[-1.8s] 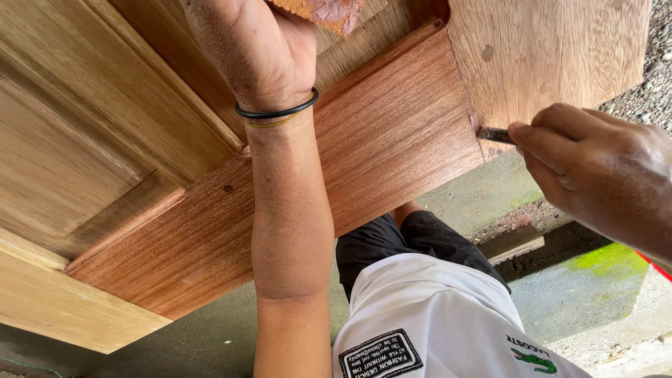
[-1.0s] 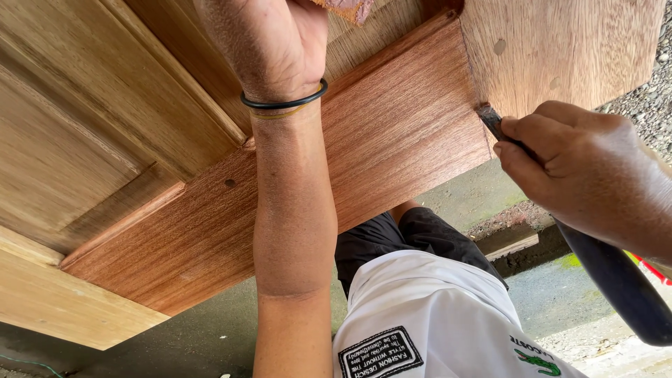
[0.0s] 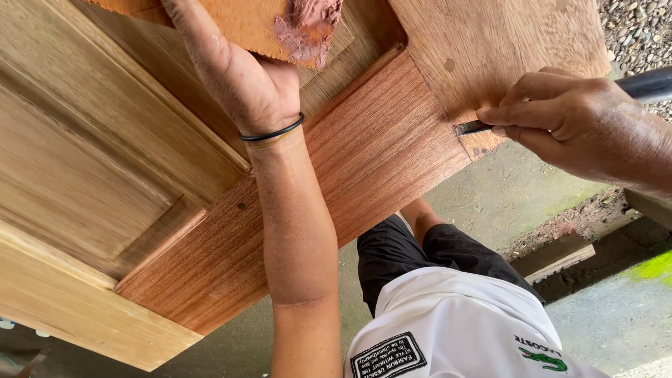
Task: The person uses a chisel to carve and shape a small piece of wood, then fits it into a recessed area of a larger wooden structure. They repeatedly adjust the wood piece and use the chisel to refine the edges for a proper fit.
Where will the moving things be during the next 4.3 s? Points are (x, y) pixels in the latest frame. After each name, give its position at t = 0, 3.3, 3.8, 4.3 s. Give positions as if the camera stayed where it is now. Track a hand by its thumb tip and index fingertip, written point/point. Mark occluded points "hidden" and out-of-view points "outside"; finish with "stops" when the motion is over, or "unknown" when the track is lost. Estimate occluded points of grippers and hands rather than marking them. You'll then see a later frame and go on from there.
chisel with dark blue handle: (593, 101) (534, 153) (591, 142) (617, 128)
square wooden board with pink putty: (257, 19) (273, 57) stops
left hand: outside (173, 50)/(162, 24) unknown
right hand: (499, 125)/(480, 113) (505, 155)/(492, 145) (501, 140)/(483, 132) (509, 139)/(489, 135)

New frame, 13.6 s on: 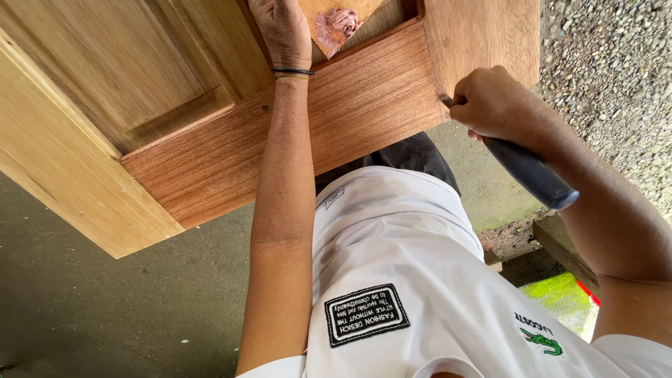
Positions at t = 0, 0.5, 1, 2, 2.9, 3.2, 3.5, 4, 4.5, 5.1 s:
chisel with dark blue handle: (508, 153) (499, 158) (515, 189) (515, 146) (533, 37) (529, 21) (527, 55) (486, 112) (489, 118) (493, 113)
right hand: (458, 110)/(459, 118) (451, 116)/(450, 120) (455, 155)/(454, 163) (496, 120)/(491, 109) (459, 50)/(446, 47) (456, 46)/(443, 44) (451, 55)/(445, 59) (438, 69)/(439, 66) (439, 81)/(438, 82) (445, 72)/(443, 75)

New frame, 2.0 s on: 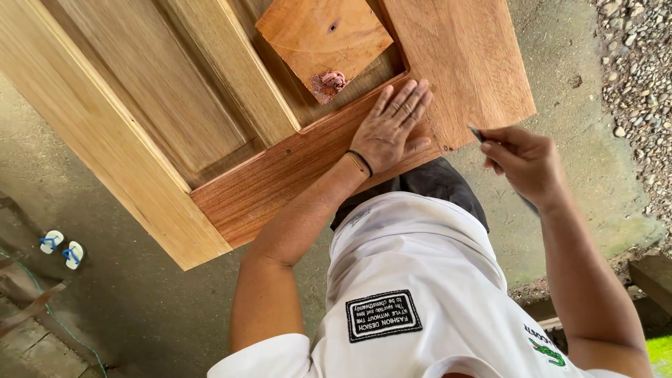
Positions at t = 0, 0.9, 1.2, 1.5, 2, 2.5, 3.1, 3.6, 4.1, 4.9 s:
chisel with dark blue handle: (506, 170) (510, 73) (505, 59) (510, 88) (474, 141) (476, 146) (479, 141) (479, 138) (480, 142) (521, 165)
left hand: (433, 141)/(431, 95) (396, 145)/(366, 109) stops
right hand: (484, 147)/(480, 138) (446, 89)/(433, 88) (443, 86)/(431, 86) (440, 94)/(437, 98) (426, 107)/(428, 104) (427, 117)/(428, 118) (431, 109)/(432, 112) (428, 109)/(430, 113) (426, 116)/(429, 120) (478, 115)/(475, 107)

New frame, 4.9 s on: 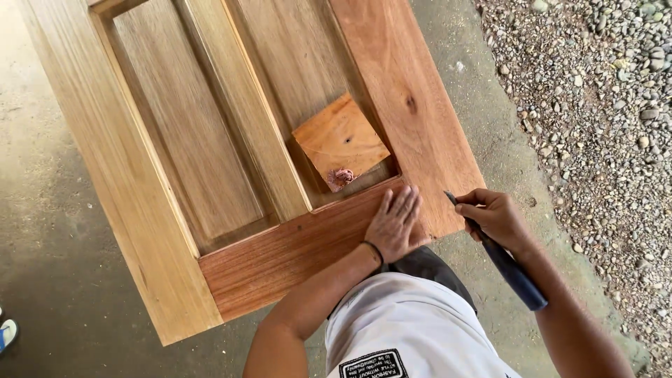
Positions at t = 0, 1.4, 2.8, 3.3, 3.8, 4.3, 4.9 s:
chisel with dark blue handle: (496, 251) (481, 244) (438, 214) (442, 240) (446, 232) (443, 236) (454, 229)
left hand: (429, 239)/(421, 197) (419, 229)/(413, 190) (389, 216)/(373, 187) stops
right hand: (458, 210)/(456, 204) (457, 204)/(458, 205) (428, 202)/(427, 194) (425, 203)/(426, 201) (424, 195)/(423, 195) (422, 200)/(422, 202) (424, 199)/(424, 204)

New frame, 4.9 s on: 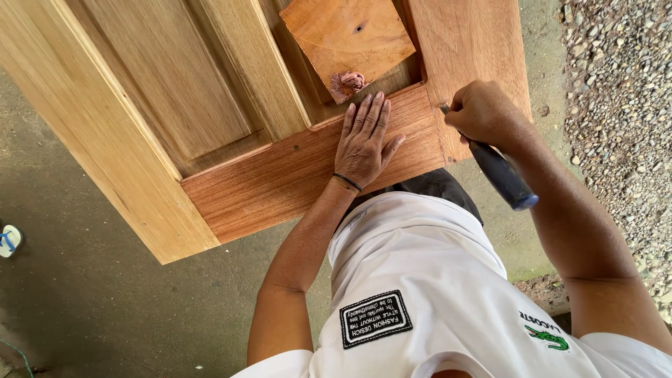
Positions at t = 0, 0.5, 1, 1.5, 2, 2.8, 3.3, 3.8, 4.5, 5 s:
chisel with dark blue handle: (484, 156) (505, 158) (528, 183) (530, 183) (535, 184) (594, 159) (542, 125) (424, 172) (431, 207) (413, 209)
square wooden board with pink putty: (348, 36) (348, 36) (348, 36) (348, 36) (348, 36) (348, 36) (353, 28) (356, 36) (286, 51) (167, 105)
left hand: (405, 135)/(389, 100) (406, 138)/(391, 100) (453, 142)/(459, 96) (459, 97)/(475, 17) (463, 95)/(481, 15) (516, 82)/(510, 21) (316, 8)/outside (319, 34)/outside (234, 61)/(239, 54) (159, 150)/(150, 132)
right hand: (453, 118)/(452, 123) (459, 125)/(462, 125) (498, 133)/(496, 135) (501, 136)/(499, 138) (509, 134)/(507, 134) (582, 102)/(578, 101) (541, 85)/(527, 71) (436, 136)/(428, 115) (436, 176)/(431, 164) (413, 179)/(408, 170)

